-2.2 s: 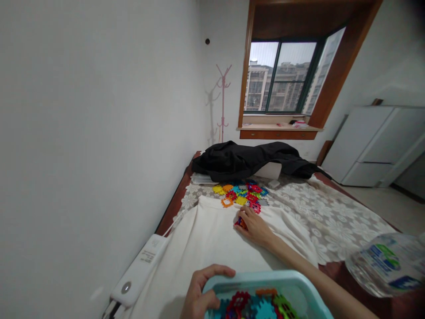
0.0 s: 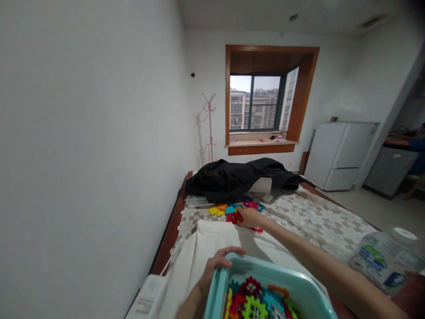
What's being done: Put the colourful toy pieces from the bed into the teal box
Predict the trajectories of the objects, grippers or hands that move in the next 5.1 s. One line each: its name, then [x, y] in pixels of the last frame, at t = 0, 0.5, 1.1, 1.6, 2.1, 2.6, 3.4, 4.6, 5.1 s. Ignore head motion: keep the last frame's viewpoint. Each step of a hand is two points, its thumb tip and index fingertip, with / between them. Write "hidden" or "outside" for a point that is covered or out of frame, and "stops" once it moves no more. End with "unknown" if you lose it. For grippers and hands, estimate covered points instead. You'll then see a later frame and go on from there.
teal plastic box: [264, 294] [264, 289] [265, 292] [267, 304] [268, 307] [268, 306] [268, 305] [266, 296] [267, 288]
bunch of red, orange and purple toy pieces: [234, 217] [230, 215] [241, 205] [251, 223] [257, 223] [263, 223] outside [256, 292] [256, 292]
right hand: [237, 225]/[237, 213] [230, 221]/[230, 214] [239, 213]/[240, 206] [249, 233]/[249, 221] unknown

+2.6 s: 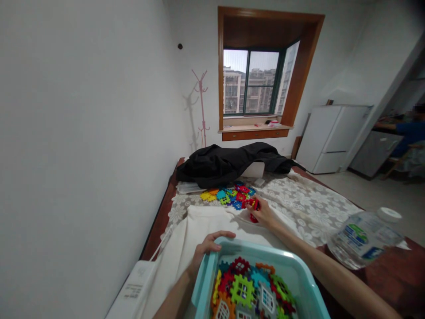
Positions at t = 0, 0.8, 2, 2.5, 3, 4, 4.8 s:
teal plastic box: [254, 285] [254, 285] [253, 277] [254, 270] [252, 265] [250, 267] [250, 269]
bunch of red, orange and purple toy pieces: [253, 207] [238, 301] [244, 273] stops
right hand: [247, 205]/[250, 204] outside/[226, 293] [247, 201]/[251, 201] [251, 192]/[252, 191] stops

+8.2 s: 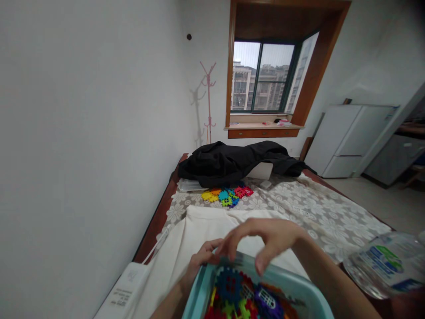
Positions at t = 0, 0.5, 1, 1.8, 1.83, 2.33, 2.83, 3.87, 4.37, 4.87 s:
teal plastic box: [254, 291] [251, 287] [253, 288] [256, 291] [255, 291] [254, 288] [254, 288] [249, 282] [246, 279] [239, 272]
bunch of red, pink and blue toy pieces: [243, 192] [241, 195] [239, 196] [242, 189] [242, 189] [245, 187] [247, 190] [250, 296] [245, 283] [245, 283]
right hand: [258, 279]/[232, 260] [234, 203]/[237, 188] [232, 204]/[235, 191] [242, 193]/[241, 190] [243, 193]/[242, 189] [246, 191]/[244, 186] [247, 192]/[245, 185] outside [221, 201]/[221, 195] [211, 201]/[215, 193]

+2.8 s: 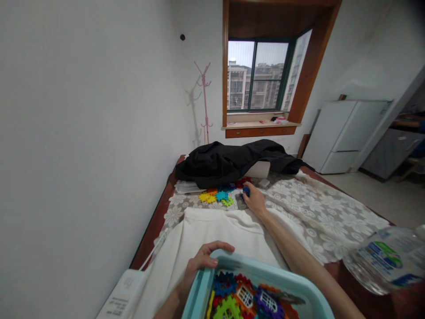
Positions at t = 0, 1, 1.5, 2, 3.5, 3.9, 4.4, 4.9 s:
teal plastic box: [254, 292] [248, 286] [245, 283] [238, 276] [241, 280] [242, 280] stops
bunch of red, pink and blue toy pieces: [246, 190] [249, 301] [244, 286] stops
right hand: [245, 192]/[243, 185] outside [219, 202]/[219, 196] [209, 203]/[213, 194] [213, 199]/[209, 194] [210, 204]/[209, 193] [211, 205]/[207, 195] [208, 210]/[204, 202]

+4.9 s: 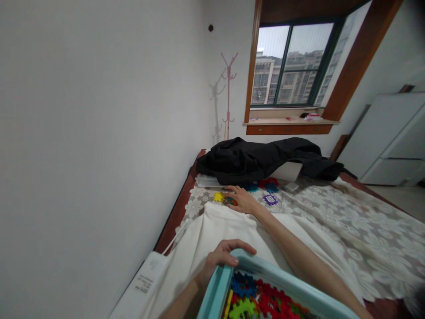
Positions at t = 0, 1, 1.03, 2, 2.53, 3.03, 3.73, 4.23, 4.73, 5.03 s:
teal plastic box: [269, 294] [271, 295] [271, 295] [274, 293] [273, 301] [268, 303] [276, 310] stops
bunch of yellow, orange and turquoise toy pieces: [227, 199] [235, 197] [235, 196] [251, 186] [276, 300] outside stops
bunch of blue, red and purple toy pieces: [267, 186] [267, 186] [267, 186] [267, 186] [267, 186] [267, 186] [267, 186] [256, 188] [251, 190] [251, 190]
left hand: [235, 267]/[252, 253] [234, 265]/[250, 252] [234, 264]/[250, 252] [232, 258]/[245, 244] [229, 254]/[240, 240] [233, 254]/[243, 243] [234, 254]/[244, 244] stops
right hand: [228, 205]/[224, 197] [230, 201]/[233, 194] [230, 201]/[233, 194] [243, 182]/[248, 187] outside/[269, 316] unknown

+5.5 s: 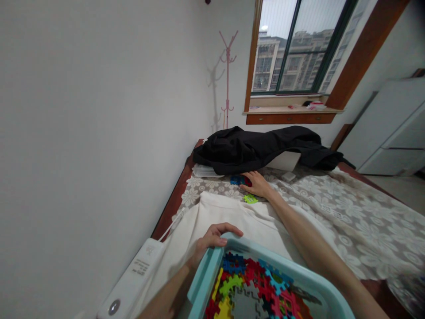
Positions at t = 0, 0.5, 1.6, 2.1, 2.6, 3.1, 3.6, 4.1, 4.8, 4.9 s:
teal plastic box: [264, 284] [262, 281] [261, 280] [260, 279] [260, 279] [259, 275] [259, 277] stops
bunch of blue, red and purple toy pieces: [241, 181] [239, 181] [244, 185] [246, 186] [246, 187] [252, 186] [256, 184] [256, 186] [270, 192] [267, 196]
right hand: [241, 186]/[240, 175] [244, 185]/[241, 181] [236, 191]/[233, 183] [238, 183]/[239, 179] [242, 182]/[241, 182] [246, 173]/[248, 179] [256, 178]/[256, 178] [256, 178]/[255, 179] [258, 181]/[256, 186] [252, 183]/[252, 187]

